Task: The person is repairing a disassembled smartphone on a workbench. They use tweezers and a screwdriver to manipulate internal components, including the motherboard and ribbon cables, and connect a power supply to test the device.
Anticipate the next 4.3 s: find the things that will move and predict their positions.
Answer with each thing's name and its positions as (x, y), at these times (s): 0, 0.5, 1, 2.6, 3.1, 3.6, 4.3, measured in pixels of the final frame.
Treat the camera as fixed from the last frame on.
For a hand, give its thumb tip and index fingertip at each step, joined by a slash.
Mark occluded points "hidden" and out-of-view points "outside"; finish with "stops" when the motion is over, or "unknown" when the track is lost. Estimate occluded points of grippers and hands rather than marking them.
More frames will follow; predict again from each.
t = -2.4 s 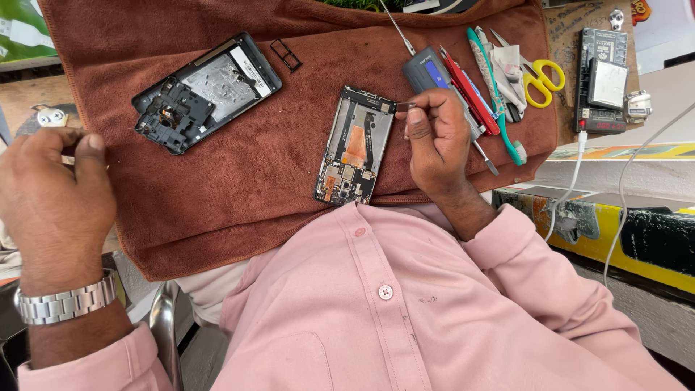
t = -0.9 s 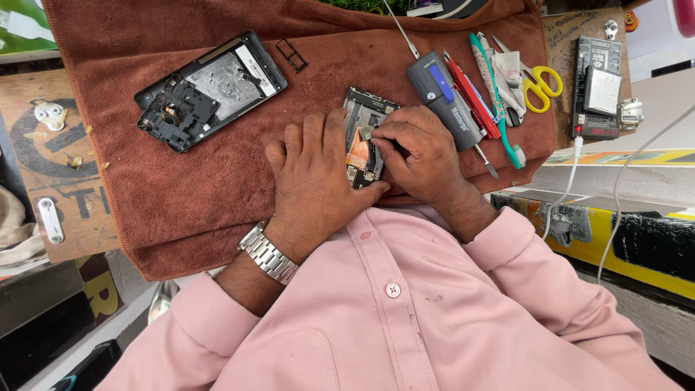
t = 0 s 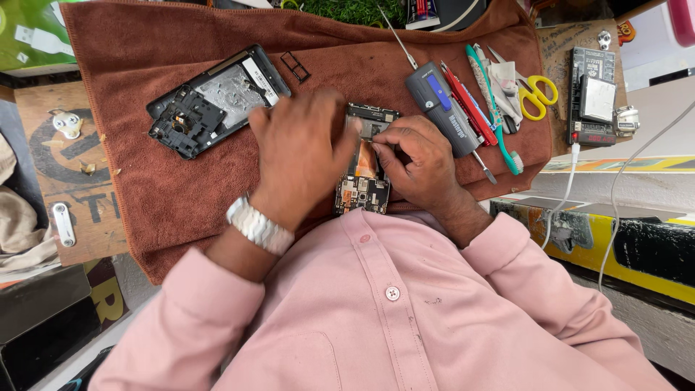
opened smartphone chassis with exposed motherboard: (366, 160) (366, 160) (366, 160) (366, 160) (366, 160) (366, 160) (342, 141)
small thin metal blade: (367, 140) (376, 140) (376, 139) (385, 139) (392, 135) (370, 133) (340, 144)
left hand: (357, 127)/(332, 100) outside outside (312, 48)/outside outside outside (338, 162)/(303, 111)
right hand: (377, 148)/(380, 140) (385, 144)/(390, 137) (382, 143)/(387, 136) (393, 137)/(395, 132) (400, 137)/(403, 129) (381, 136)/(381, 132) (358, 154)/(346, 146)

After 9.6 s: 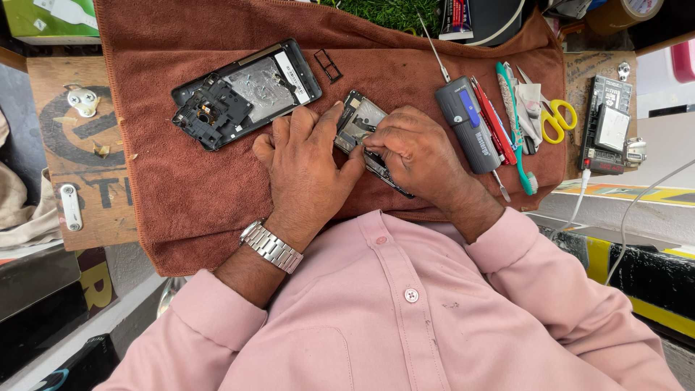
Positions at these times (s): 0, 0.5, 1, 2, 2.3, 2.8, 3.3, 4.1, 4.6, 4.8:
right hand: (385, 145)/(370, 144) (382, 145)/(369, 142) (382, 145)/(366, 141) (378, 146)/(365, 143) (379, 147)/(363, 142) (377, 148)/(365, 145) (379, 147)/(362, 144) (364, 143)/(359, 142) (365, 149)/(366, 139) (369, 147)/(368, 140)

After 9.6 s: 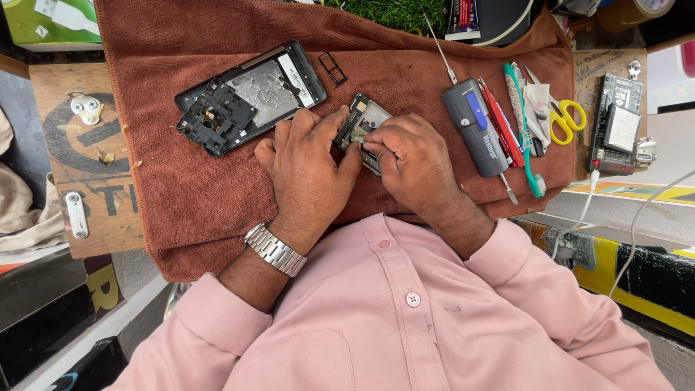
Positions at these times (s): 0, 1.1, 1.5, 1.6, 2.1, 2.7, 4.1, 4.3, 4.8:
small thin metal blade: (359, 137) (365, 140) (364, 142) (364, 141) (362, 140) (361, 142) (399, 153) (399, 150) (399, 137)
left hand: (358, 149)/(345, 111) (360, 153)/(343, 114) (361, 152)/(342, 114) (361, 151)/(342, 115) (359, 150)/(342, 115) (358, 152)/(341, 116) (361, 137)/(360, 120) (354, 123)/(353, 113) (328, 149)/(319, 130)
right hand: (370, 144)/(370, 141) (386, 143)/(376, 140) (384, 143)/(375, 139) (386, 141)/(375, 138) (382, 139)/(372, 137) (379, 144)/(372, 139) (404, 158)/(411, 150) (404, 156)/(411, 150) (404, 147)/(404, 132)

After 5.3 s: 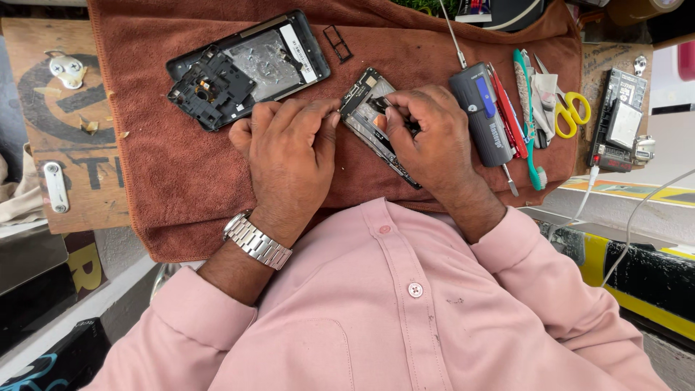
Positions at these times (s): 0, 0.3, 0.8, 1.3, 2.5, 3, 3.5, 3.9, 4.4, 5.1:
small thin metal blade: (382, 103) (375, 100) (373, 101) (373, 102) (434, 125) (445, 120) (457, 112) (459, 111) (450, 112) (404, 132)
left hand: (337, 119)/(332, 107) (343, 114)/(325, 124) (346, 114)/(324, 121) (340, 118)/(328, 102) (335, 105)/(320, 120) unknown
right hand: (391, 110)/(391, 100) (385, 105)/(388, 100) (382, 109)/(385, 103) (381, 107)/(385, 102) (440, 132)/(444, 127) (452, 126)/(455, 121) (461, 119)/(466, 113) (457, 120)/(472, 95) (449, 121)/(461, 104) (413, 136)/(415, 131)

